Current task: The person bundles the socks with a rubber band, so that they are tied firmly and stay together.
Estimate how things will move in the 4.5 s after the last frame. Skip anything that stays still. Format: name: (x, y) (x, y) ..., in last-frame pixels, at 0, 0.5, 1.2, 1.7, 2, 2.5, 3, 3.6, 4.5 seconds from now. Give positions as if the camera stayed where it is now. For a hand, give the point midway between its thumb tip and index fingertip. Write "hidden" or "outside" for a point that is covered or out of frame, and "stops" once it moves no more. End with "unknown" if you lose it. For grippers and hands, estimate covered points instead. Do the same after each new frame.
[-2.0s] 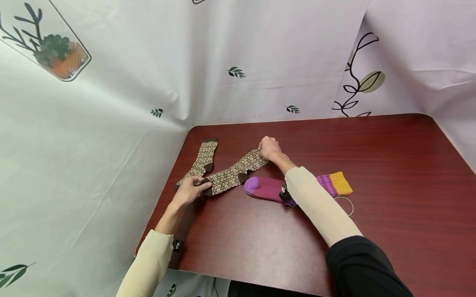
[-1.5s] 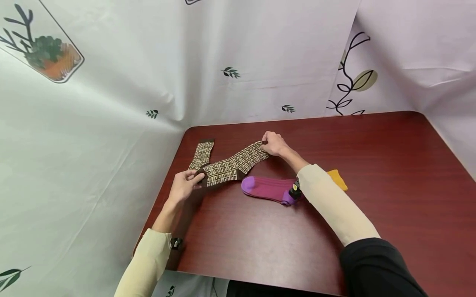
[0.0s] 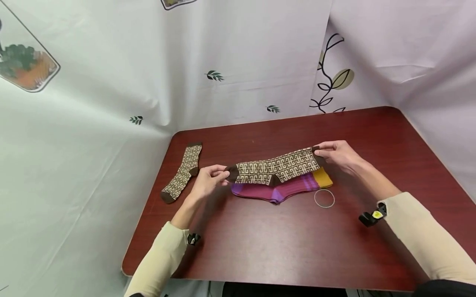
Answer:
brown patterned sock: (275, 168) (279, 177) (280, 184) stops
left hand: (225, 173) (231, 182) stops
right hand: (313, 150) (316, 160) (317, 167) stops

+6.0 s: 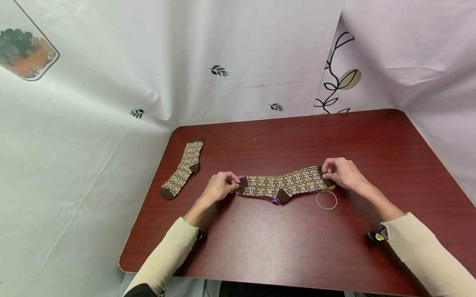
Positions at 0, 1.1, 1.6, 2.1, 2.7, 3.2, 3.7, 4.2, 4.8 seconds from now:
brown patterned sock: (185, 167) (185, 167) (185, 167) (188, 166) (215, 172) (222, 175) stops
left hand: (235, 186) (200, 175) (176, 172) (179, 178) (199, 186) (205, 184) (188, 182) (184, 185) (185, 188)
right hand: (323, 175) (320, 157) (310, 152) (302, 150) (288, 154) (270, 157) (253, 152) (246, 153) (246, 155)

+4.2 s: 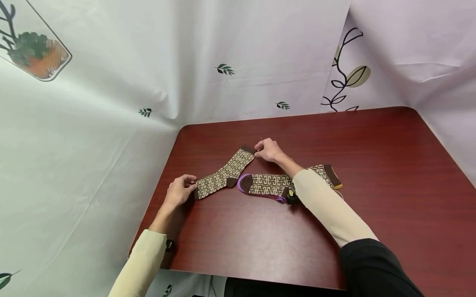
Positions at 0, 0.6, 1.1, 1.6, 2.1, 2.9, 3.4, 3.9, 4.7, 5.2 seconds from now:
brown patterned sock: (225, 174) (226, 175) (223, 174) (225, 169) (238, 158) (273, 161) (283, 171) (289, 179) stops
left hand: (190, 183) (192, 185) (187, 181) (187, 172) (195, 162) (229, 167) (239, 168) (246, 175) (245, 179) (246, 179)
right hand: (252, 152) (252, 153) (249, 153) (246, 142) (266, 134) (307, 140) (323, 150) (330, 162) (327, 170) (328, 173)

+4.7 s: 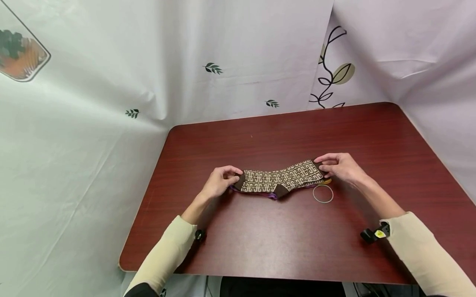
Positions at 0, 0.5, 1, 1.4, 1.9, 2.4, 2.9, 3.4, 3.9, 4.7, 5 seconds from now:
left hand: (237, 178) (238, 178) (238, 177) (237, 178) (241, 170) (278, 175) (303, 183) (307, 185) (307, 185) (303, 182) (303, 182)
right hand: (316, 166) (318, 169) (319, 171) (320, 172) (321, 172) (322, 172) (328, 172) (330, 185) (326, 190) (327, 185) (326, 179)

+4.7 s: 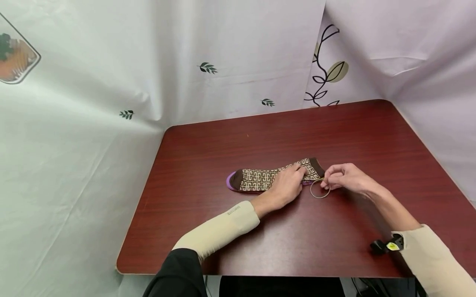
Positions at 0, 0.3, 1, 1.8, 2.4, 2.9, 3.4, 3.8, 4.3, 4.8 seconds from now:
rubber band: (320, 189) (322, 183) (330, 175) (333, 174) (325, 170) (322, 170) (316, 171) (316, 168) (314, 169) (311, 168)
left hand: (301, 179) (301, 179) (303, 179) (303, 174) (308, 178) (306, 173) (311, 177) (313, 182) (308, 177) (301, 175)
right hand: (324, 182) (323, 175) (328, 170) (325, 166) (318, 164) (318, 162) (311, 162) stops

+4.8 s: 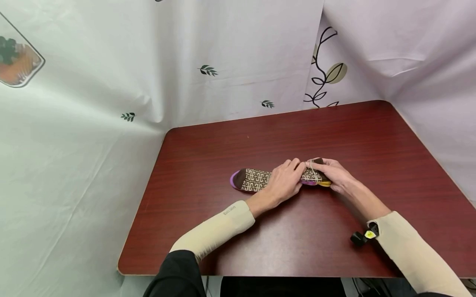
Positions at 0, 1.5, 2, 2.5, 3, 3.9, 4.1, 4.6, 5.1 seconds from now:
rubber band: (309, 168) (306, 174) (303, 179) (300, 176) (297, 172) (301, 170) (300, 174) (306, 177) (310, 173)
left hand: (299, 176) (297, 166) (294, 162) (291, 161) (292, 165) (297, 165) (298, 166) (293, 166) (292, 160)
right hand: (306, 164) (300, 166) (297, 172) (293, 187) (296, 185) (294, 173) (291, 181) (298, 172) (308, 165)

